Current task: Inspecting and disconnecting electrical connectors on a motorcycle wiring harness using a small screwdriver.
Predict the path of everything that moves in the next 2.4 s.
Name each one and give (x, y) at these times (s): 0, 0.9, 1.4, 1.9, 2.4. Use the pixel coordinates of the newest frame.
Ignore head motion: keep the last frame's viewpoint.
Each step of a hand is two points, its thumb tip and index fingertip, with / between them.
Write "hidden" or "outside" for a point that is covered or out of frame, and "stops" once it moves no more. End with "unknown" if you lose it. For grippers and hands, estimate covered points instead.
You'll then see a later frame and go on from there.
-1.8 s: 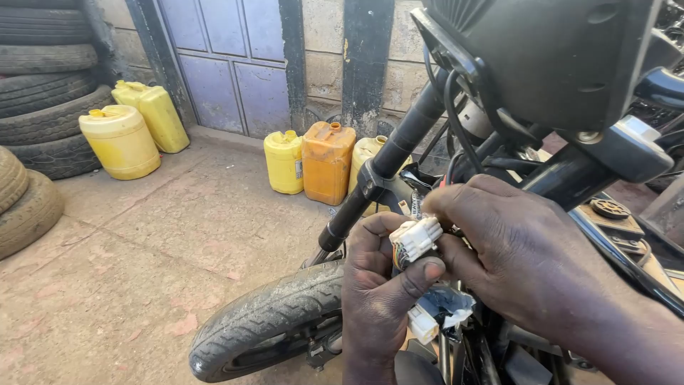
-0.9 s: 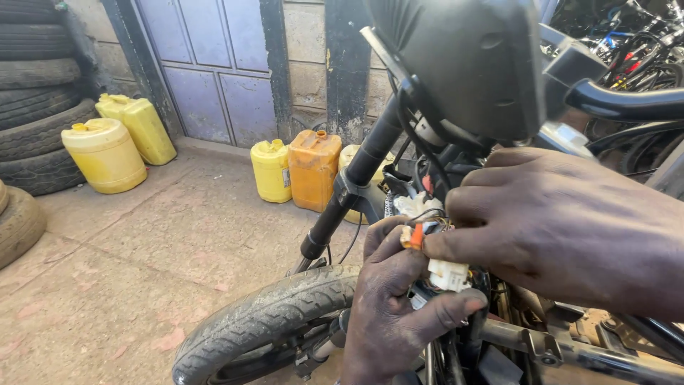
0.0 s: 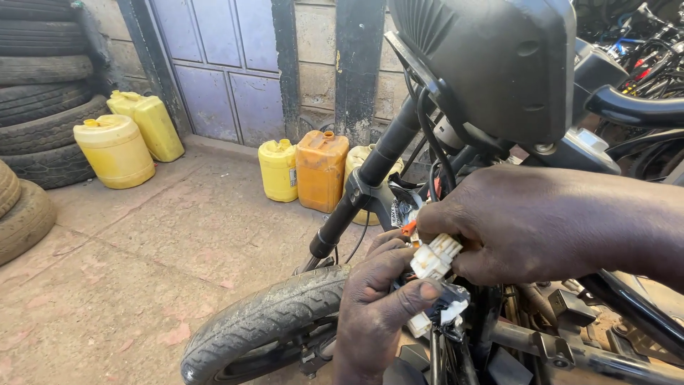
white multi-pin plug with yellow face: (426, 263) (413, 266) (358, 250) (341, 245) (346, 246)
white connector socket housing: (445, 248) (432, 255) (368, 233) (349, 230) (352, 228)
blue and black plastic wrapper: (449, 301) (449, 301) (416, 279) (429, 317) outside
left hand: (436, 284)/(444, 270) (405, 284)/(422, 249) (349, 266)/(357, 238) (333, 262)/(345, 235) (342, 263)/(343, 228)
right hand: (466, 261)/(467, 258) (445, 263)/(454, 260) (415, 298)/(421, 243) (482, 352)/(470, 350) outside

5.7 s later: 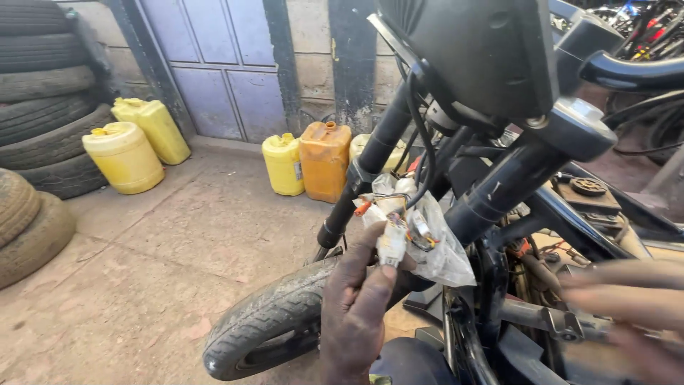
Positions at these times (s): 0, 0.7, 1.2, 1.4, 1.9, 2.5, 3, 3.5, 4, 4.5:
white multi-pin plug with yellow face: (390, 251) (362, 252) (368, 257) (380, 262) (403, 269) (397, 274) (415, 292) (419, 286) (427, 286) (429, 286)
white connector socket housing: (394, 232) (383, 239) (387, 244) (404, 255) (424, 262) (417, 266) (433, 279) (441, 276) (450, 282) (456, 280)
left hand: (387, 269)/(384, 222) (357, 272)/(348, 237) (362, 276)/(361, 241) (375, 281)/(376, 243) (394, 292)/(398, 252) (388, 291)/(403, 257) (399, 309)/(414, 261) (408, 300)/(422, 251) (412, 295)/(429, 265) (412, 292)/(430, 264)
right hand: (566, 329)/(524, 283) (384, 262)/(374, 255) (375, 274)/(378, 265) (399, 281)/(400, 269) (422, 302)/(420, 275) (411, 309)/(422, 268) (436, 317)/(426, 282) (437, 329)/(439, 280) (432, 317)/(456, 269) (436, 320)/(455, 272)

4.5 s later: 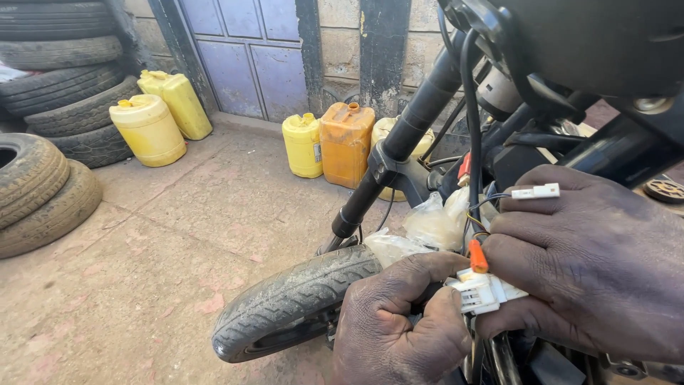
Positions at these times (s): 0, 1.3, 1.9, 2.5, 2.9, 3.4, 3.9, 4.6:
white multi-pin plug with yellow face: (476, 294) (411, 318) (374, 304) (338, 258) (347, 250) (341, 250) (325, 242) (325, 243)
white connector socket housing: (507, 288) (499, 317) (477, 300) (543, 295) (543, 282) (406, 295) (437, 288) (437, 288)
left hand: (455, 300)/(477, 266) (408, 355)/(413, 284) (371, 340)/(379, 282) (340, 291)/(356, 244) (346, 279)/(364, 236) (352, 272)/(365, 233) (326, 248)/(342, 224) (325, 250)/(341, 225)
right hand: (480, 335)/(504, 277) (501, 323)/(462, 283) (462, 318)/(437, 264) (538, 322)/(503, 251) (554, 317)/(528, 251) (413, 381)/(396, 306) outside/(392, 301) (418, 372)/(425, 289)

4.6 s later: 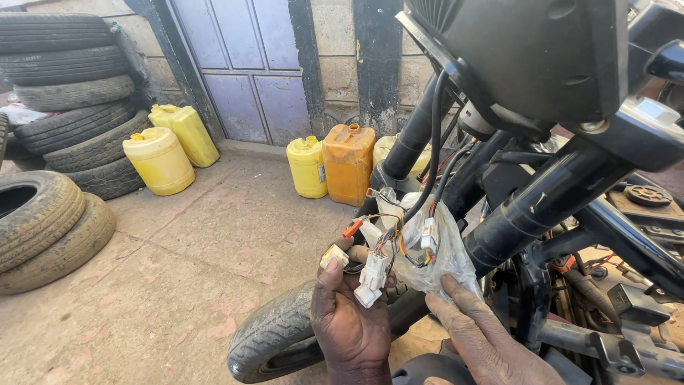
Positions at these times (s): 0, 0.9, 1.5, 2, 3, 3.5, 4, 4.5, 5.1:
white multi-pin plug with yellow face: (333, 259) (351, 283) (400, 311) (389, 314) (360, 318) (362, 322) (369, 321) stops
small black-handled screwdriver: hidden hidden hidden hidden (479, 354) (469, 365) (461, 372) (469, 377) (469, 381)
left hand: (334, 264)/(348, 241) (372, 307)/(360, 251) (419, 338)/(410, 290) (427, 335)/(409, 318) (396, 337)/(382, 331) (391, 333)/(385, 329) (406, 320)/(392, 328) (397, 327)/(389, 331) (397, 321)/(388, 335)
right hand: (427, 376)/(429, 297) outside outside unknown

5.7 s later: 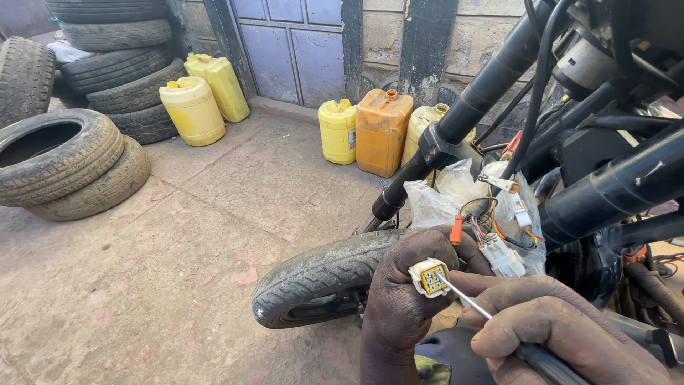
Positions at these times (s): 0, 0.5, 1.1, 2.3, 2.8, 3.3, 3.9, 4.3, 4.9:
small black-handled screwdriver: (532, 355) (531, 358) (517, 362) (554, 352) (521, 366) (558, 352) (578, 342) (567, 356) (545, 362)
left hand: (469, 278)/(468, 288) (468, 284)/(469, 292) (481, 280)/(461, 292) (476, 278)/(469, 292) (478, 268)/(478, 276) (483, 275)/(486, 284) (482, 277)/(489, 291) (478, 275)/(485, 285) (484, 278)/(479, 284)
right hand: (489, 358)/(479, 357) (497, 359)/(484, 365) (472, 356)/(470, 371) (507, 355)/(498, 371) (478, 349)/outside (506, 350)/(498, 359) (539, 357)/(521, 365) (522, 363)/(510, 368) (507, 352)/(500, 380)

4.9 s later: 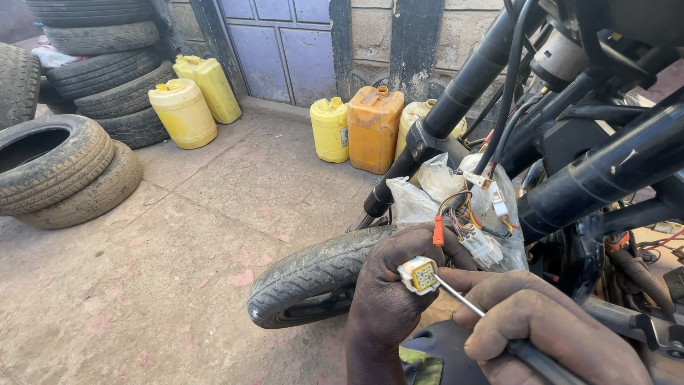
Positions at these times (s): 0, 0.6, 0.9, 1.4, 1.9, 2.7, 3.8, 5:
white multi-pin plug with yellow face: (419, 275) (418, 273) (414, 277) (419, 274) (421, 274) (421, 260) (407, 241) (409, 242)
small black-handled screwdriver: (524, 351) (535, 348) (538, 348) (538, 353) (560, 342) (540, 332) (501, 326) (505, 328)
left hand: (464, 271)/(461, 277) (457, 264)/(450, 281) (462, 272)/(443, 286) (463, 272)/(442, 287) (465, 276)/(447, 287) (453, 269)/(437, 272) (441, 235)/(426, 258) (435, 235)/(425, 259)
right hand: (487, 343)/(481, 371) (491, 344)/(489, 360) (483, 341)/(494, 372) (497, 358)/(490, 362) (524, 356)/(506, 364) (504, 335)/(471, 311) (464, 327)/(434, 291) (462, 328)/(433, 302)

